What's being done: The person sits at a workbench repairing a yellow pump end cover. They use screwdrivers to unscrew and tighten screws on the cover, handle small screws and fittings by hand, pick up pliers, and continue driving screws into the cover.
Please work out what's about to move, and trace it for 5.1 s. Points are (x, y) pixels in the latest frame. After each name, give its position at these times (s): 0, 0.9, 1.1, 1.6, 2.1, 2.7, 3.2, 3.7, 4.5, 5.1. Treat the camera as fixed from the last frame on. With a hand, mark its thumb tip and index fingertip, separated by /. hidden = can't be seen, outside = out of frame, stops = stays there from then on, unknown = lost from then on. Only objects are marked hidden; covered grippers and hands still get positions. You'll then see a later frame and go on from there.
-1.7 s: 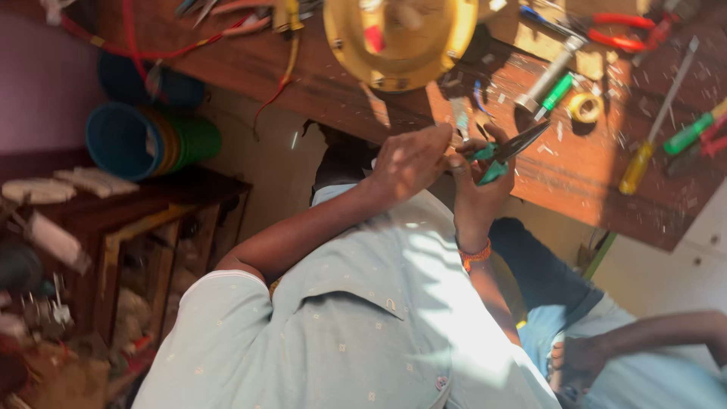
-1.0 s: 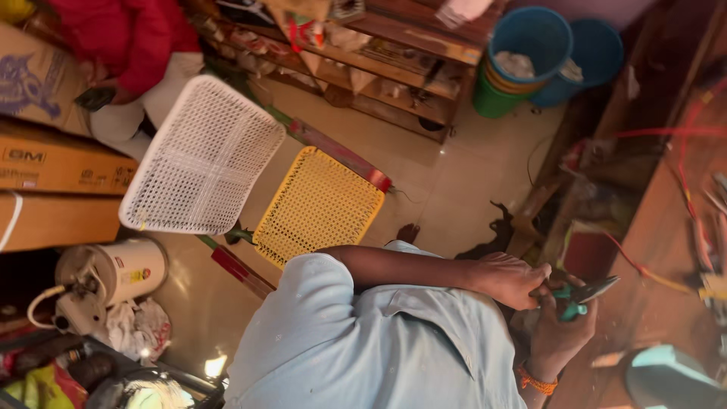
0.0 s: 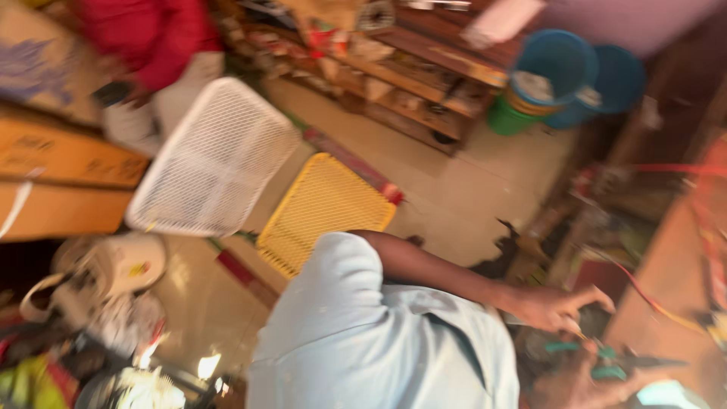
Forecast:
teal-handled long-nose pliers: (611, 361) outside outside (588, 408) outside outside outside outside outside outside
white cylindrical capacitor with wire leads: hidden hidden hidden (613, 324) (666, 397) hidden hidden hidden hidden outside
left hand: (587, 336)/(612, 307) (622, 403)/(627, 407) (622, 387)/(622, 391) (636, 347)/(626, 352) outside outside outside outside outside outside
right hand: (587, 343)/(624, 353) outside outside (573, 406)/(587, 406) outside outside outside outside outside outside

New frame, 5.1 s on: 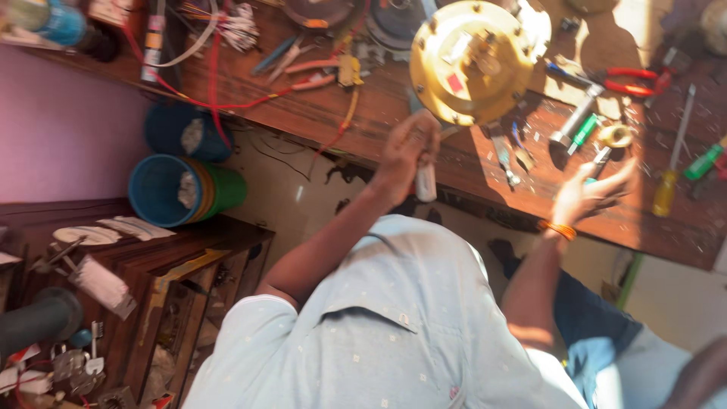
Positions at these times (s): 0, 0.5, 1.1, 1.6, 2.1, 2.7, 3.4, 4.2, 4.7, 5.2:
white cylindrical capacitor with wire leads: (426, 182) (427, 197) (527, 61) (480, 81) (472, 71) (462, 59) stops
left hand: (427, 122)/(434, 139) (418, 142)/(429, 146) (500, 47)/(494, 13) (493, 54)/(488, 42) (490, 59)/(492, 40) (442, 84)/(447, 71) (463, 105)/(469, 99) (419, 73)/(432, 74) (430, 81)/(431, 78) (451, 84)/(460, 79)
right hand: (586, 153)/(624, 147) (428, 209)/(427, 198) (523, 56)/(543, 41) (484, 73)/(476, 85) (536, 86)/(506, 93) (490, 101)/(494, 88) (492, 109)/(490, 109) (466, 76)/(466, 61) (489, 72)/(493, 65) (495, 100)/(500, 100)

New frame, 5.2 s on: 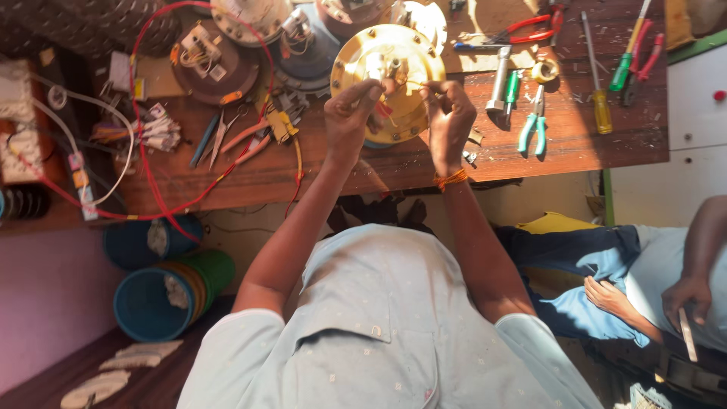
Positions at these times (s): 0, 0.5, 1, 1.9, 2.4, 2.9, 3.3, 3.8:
left hand: (377, 91)/(382, 83) (388, 90)/(393, 81) (384, 101)/(380, 91) (402, 102)/(401, 94) (393, 105)/(406, 93) (410, 95)/(409, 85) stops
right hand: (422, 87)/(426, 86) (415, 95)/(420, 91) (404, 103)/(412, 100) (410, 97)/(414, 92) (415, 97)/(409, 102) (424, 92)/(423, 77) (416, 97)/(421, 94) (413, 106)/(422, 82)

